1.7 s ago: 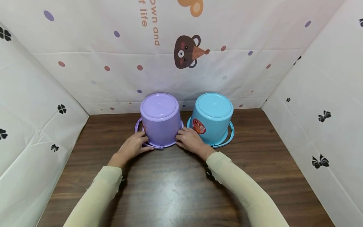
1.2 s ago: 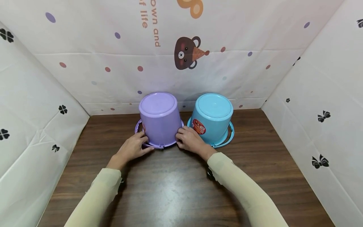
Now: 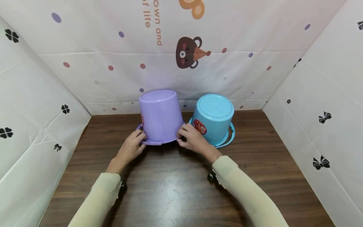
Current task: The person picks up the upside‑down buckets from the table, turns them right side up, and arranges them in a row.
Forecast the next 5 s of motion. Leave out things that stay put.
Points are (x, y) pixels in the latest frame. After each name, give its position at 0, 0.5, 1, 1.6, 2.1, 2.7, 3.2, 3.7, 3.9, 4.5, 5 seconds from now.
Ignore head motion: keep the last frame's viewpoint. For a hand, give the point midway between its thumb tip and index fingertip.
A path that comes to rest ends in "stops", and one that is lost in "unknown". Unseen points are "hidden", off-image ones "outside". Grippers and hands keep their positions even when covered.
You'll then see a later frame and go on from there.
purple plastic bucket: (161, 118) (161, 118) (161, 116) (161, 114) (160, 114) (161, 121) (162, 127) (162, 131) stops
left hand: (145, 142) (142, 141) (141, 138) (140, 133) (138, 129) (139, 128) (139, 126) (139, 121) (139, 120) (139, 110) (140, 109)
right hand: (179, 139) (180, 137) (182, 135) (183, 130) (183, 125) (184, 125) (186, 123) (187, 119) (187, 118) (186, 113) (185, 111)

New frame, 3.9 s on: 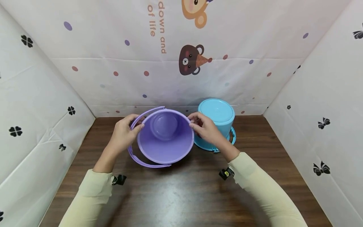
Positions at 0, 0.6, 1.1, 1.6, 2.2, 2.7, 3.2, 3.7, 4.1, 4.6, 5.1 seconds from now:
left hand: (142, 123) (142, 114) (144, 112) (144, 115) (145, 116) (145, 118) (144, 119) (142, 117) (140, 123) (140, 135) (141, 137)
right hand: (189, 122) (188, 117) (187, 114) (186, 114) (184, 115) (184, 116) (185, 118) (187, 119) (188, 124) (188, 132) (187, 133)

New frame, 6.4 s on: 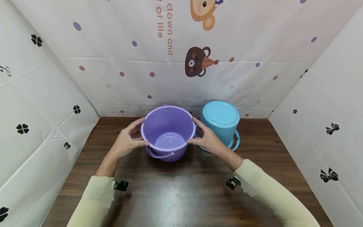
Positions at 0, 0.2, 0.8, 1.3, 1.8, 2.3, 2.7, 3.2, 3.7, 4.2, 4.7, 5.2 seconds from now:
purple plastic bucket: (168, 133) (169, 130) (169, 126) (168, 124) stops
left hand: (147, 132) (148, 128) (149, 120) (149, 116) (147, 114) (145, 112) (149, 109) (160, 115) (176, 127) (192, 138) (203, 143) (201, 138)
right hand: (191, 129) (190, 125) (190, 119) (189, 116) (188, 115) (194, 116) (203, 119) (219, 127) (238, 135) (245, 137) (243, 138) (238, 137)

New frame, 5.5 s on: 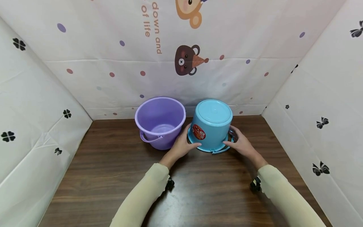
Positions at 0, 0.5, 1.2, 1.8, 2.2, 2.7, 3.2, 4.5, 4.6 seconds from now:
left hand: (197, 133) (197, 138) (196, 147) stops
right hand: (229, 133) (228, 137) (229, 147) (229, 148) (230, 149) (230, 150) (230, 148) stops

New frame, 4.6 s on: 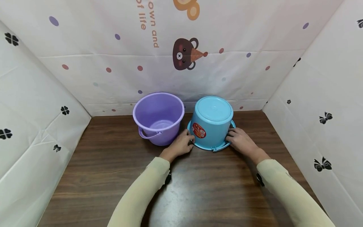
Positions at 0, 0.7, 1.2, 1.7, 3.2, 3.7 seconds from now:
blue plastic bucket: (211, 124) (212, 122) (213, 121) (215, 120) (216, 115) (214, 111)
left hand: (195, 146) (194, 143) (195, 143) (196, 141) (200, 134) (199, 130)
right hand: (229, 142) (231, 143) (234, 143) (236, 143) (240, 140) (240, 135)

